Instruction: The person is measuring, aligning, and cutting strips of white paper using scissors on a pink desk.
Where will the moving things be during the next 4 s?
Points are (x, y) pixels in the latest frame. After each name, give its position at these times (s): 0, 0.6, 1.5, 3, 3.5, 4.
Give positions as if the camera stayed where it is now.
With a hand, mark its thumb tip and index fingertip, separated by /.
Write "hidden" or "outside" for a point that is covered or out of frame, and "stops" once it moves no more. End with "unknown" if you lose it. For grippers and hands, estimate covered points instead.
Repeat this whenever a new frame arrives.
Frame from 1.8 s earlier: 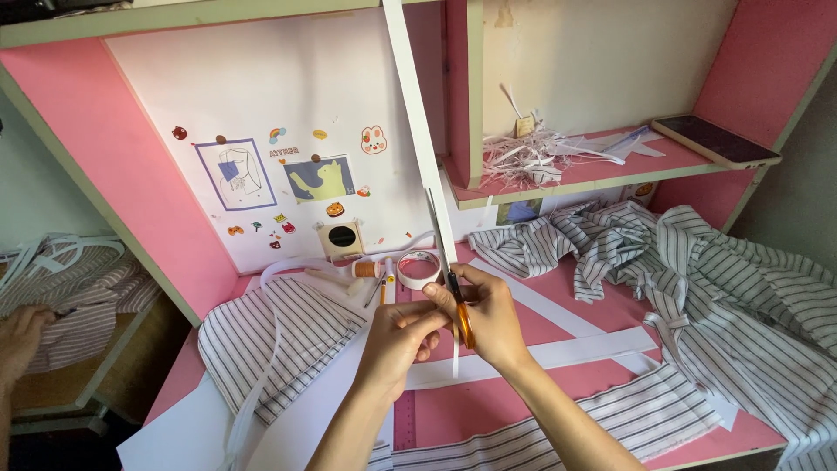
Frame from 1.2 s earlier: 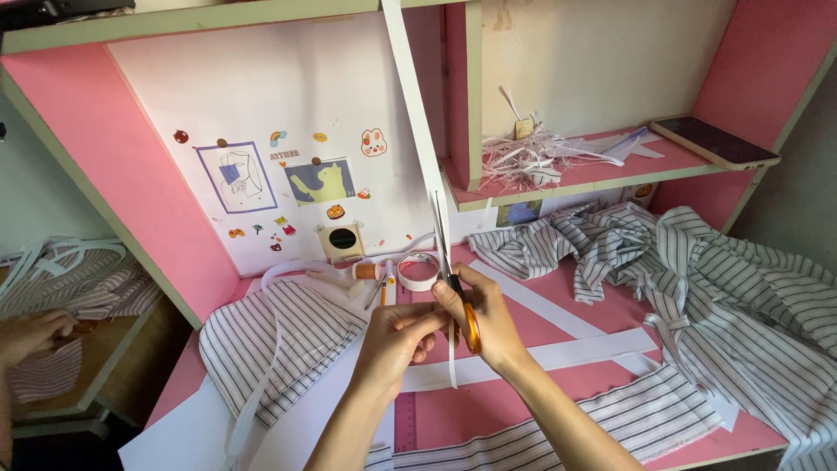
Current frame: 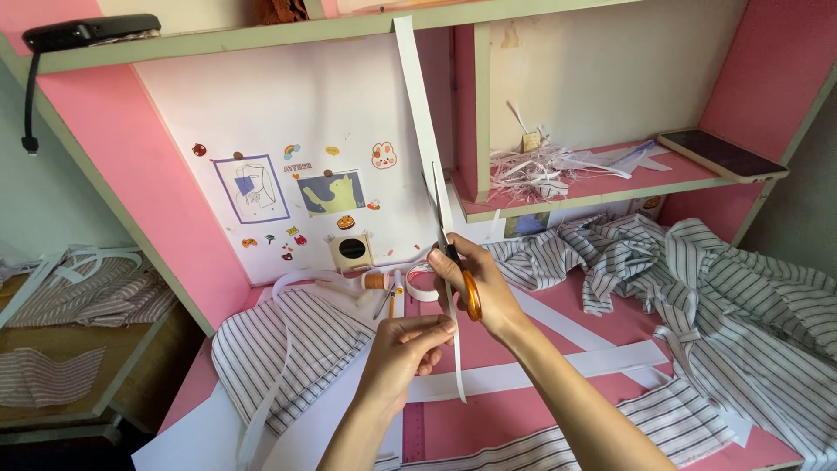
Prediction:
orange-handled scissors: (452, 251) (443, 249) (441, 251) (458, 306) (464, 234) (457, 224)
long white tape strip: (430, 157) (425, 157) (425, 155) (428, 226) (438, 126) (434, 123)
left hand: (455, 324)/(461, 327) (455, 325)/(461, 330) (451, 325)/(458, 328) (383, 153)/(393, 160) (422, 17)/(382, 88) outside/(413, 85)
right hand: (428, 254)/(440, 269) (416, 252)/(429, 269) (412, 258)/(435, 276) (429, 330)/(445, 310) (433, 242)/(439, 232) (431, 231)/(432, 225)

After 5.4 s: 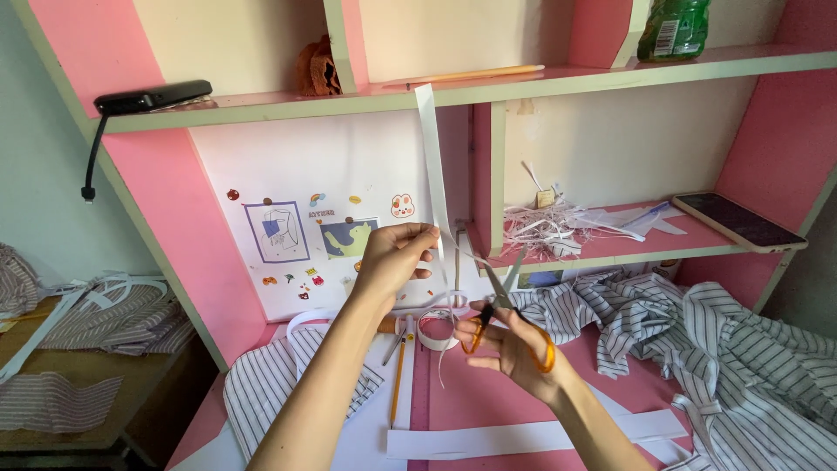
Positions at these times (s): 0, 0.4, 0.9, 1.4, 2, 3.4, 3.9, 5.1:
orange-handled scissors: (505, 311) (543, 389) (485, 308) (475, 295) (452, 261) (456, 260) (456, 245) (448, 222)
right hand: (508, 311)/(473, 307) (518, 398)/(527, 410) (466, 315)/(475, 337) (455, 298)/(461, 320) (427, 262)/(437, 278) (433, 259)/(437, 282) (429, 242)/(434, 267) (419, 221)/(438, 252)

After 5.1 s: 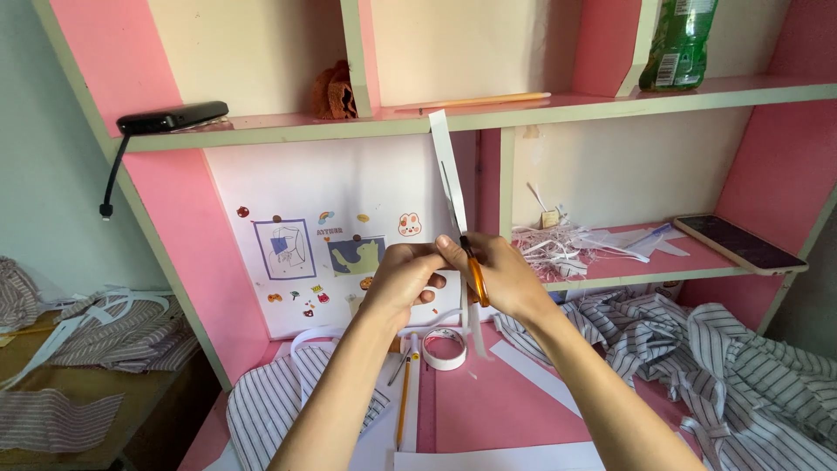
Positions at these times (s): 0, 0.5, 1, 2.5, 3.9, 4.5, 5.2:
orange-handled scissors: (466, 243) (460, 237) (461, 237) (474, 264) (450, 199) (451, 201) (457, 193)
right hand: (439, 242)/(454, 272) (435, 234)/(453, 268) (438, 237)/(456, 270) (448, 264)/(458, 297) (422, 193)/(436, 229) (423, 196)/(436, 232) (430, 189)/(442, 224)

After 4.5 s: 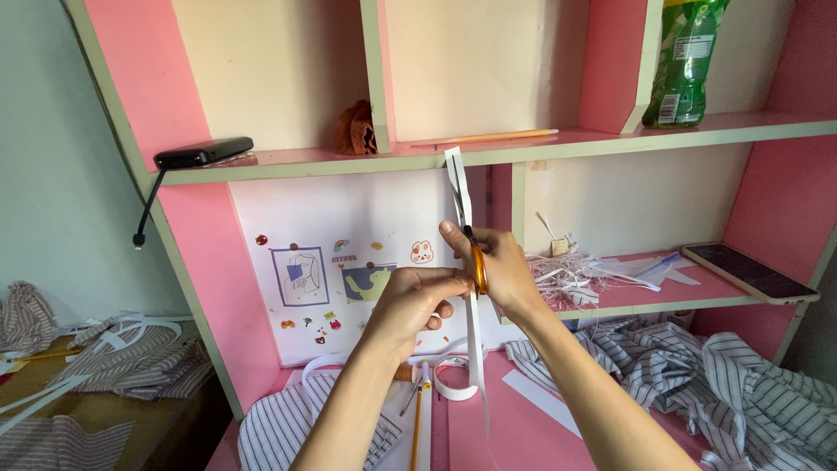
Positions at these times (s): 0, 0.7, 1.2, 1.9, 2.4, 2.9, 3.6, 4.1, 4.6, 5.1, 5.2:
orange-handled scissors: (468, 233) (474, 226) (532, 269) (558, 354) (577, 365) (575, 366) (570, 358) (574, 368) (567, 368) (581, 359) (585, 360)
long white tape strip: (471, 262) (475, 256) (520, 248) (545, 319) (565, 328) (568, 330) (566, 329) (562, 330) (554, 327) (564, 329) (567, 331)
left hand: (470, 280)/(474, 275) (479, 286)/(483, 280) (471, 325)/(484, 322) (527, 241)/(521, 245) (543, 271)/(544, 275) (545, 272)/(548, 278) (538, 274)/(548, 275) (536, 267)/(541, 276) (526, 270)/(529, 270) (534, 274)/(539, 280) (537, 264)/(541, 280)
right hand: (442, 228)/(453, 262) (449, 223)/(460, 255) (505, 265)/(513, 302) (534, 372)/(544, 389) (553, 384)/(564, 398) (545, 380)/(560, 394) (533, 378)/(579, 398) (548, 381)/(575, 402) (532, 379)/(568, 399) (557, 378)/(578, 393) (561, 381)/(572, 391)

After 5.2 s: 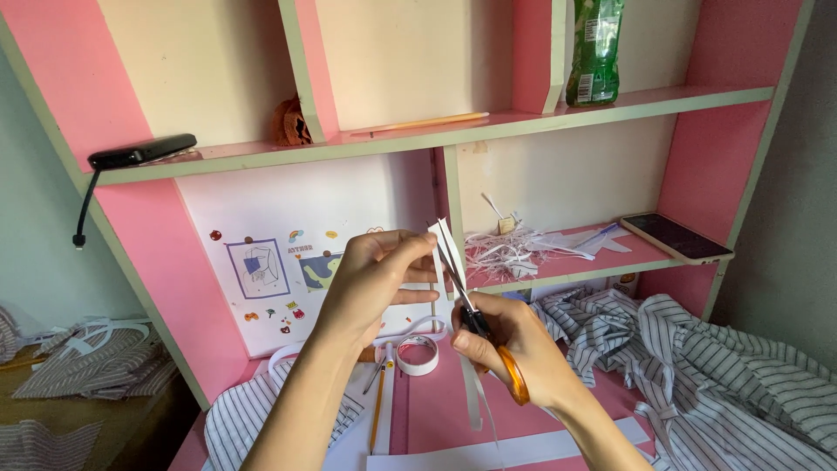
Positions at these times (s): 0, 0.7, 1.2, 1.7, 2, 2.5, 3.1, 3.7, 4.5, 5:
orange-handled scissors: (475, 318) (472, 330) (468, 330) (470, 312) (470, 309) (464, 302) (416, 190) (390, 171) (462, 399) (461, 396)
long white tape strip: (460, 294) (464, 299) (450, 304) (467, 328) (467, 329) (468, 329) (429, 261) (391, 235) (398, 246) (398, 246)
thin white tape strip: hidden hidden hidden (449, 321) (451, 323) (444, 323) (358, 264) (261, 317) (345, 346) (391, 348)
left hand: (435, 236)/(441, 251) (440, 250)/(435, 281) (426, 230)/(434, 268) (447, 250)/(451, 281) (450, 248)/(453, 278) (448, 245)/(441, 282) (331, 216)/(322, 249) (276, 241)/(265, 274) (323, 261)/(323, 278) (380, 227)/(367, 234)
right hand: (448, 336)/(469, 347) (450, 353)/(445, 297) (444, 360)/(441, 321) (435, 331)/(451, 332) (435, 328)/(455, 332) (431, 327)/(449, 319) (381, 188)/(396, 199) (355, 173)/(377, 149) (485, 407)/(479, 393) outside

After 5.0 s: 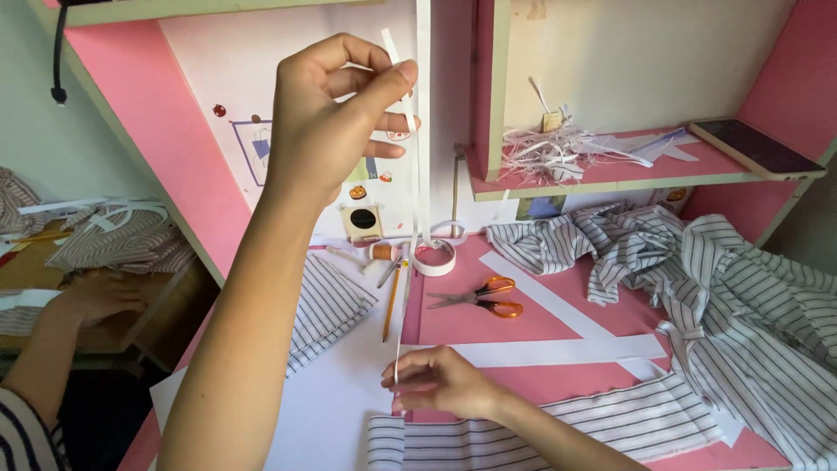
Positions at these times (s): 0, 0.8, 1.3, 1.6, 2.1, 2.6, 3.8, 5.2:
thin white tape strip: (413, 235) (482, 274) (475, 313) (492, 325) (496, 336) (497, 338) (483, 272) (427, 290)
left hand: (412, 67)/(393, 78) (386, 177)/(378, 183) (383, 273)/(375, 281) (394, 321)/(391, 324) (407, 341)/(398, 340) (404, 342)/(401, 344) (439, 326)/(447, 310) (417, 343)/(418, 350)
right hand: (394, 410)/(386, 384) (581, 349)/(583, 357) (591, 326)/(608, 340) (602, 324)/(627, 334) (600, 331)/(617, 339) (599, 331)/(628, 344) (464, 311)/(518, 231) (451, 325)/(474, 271)

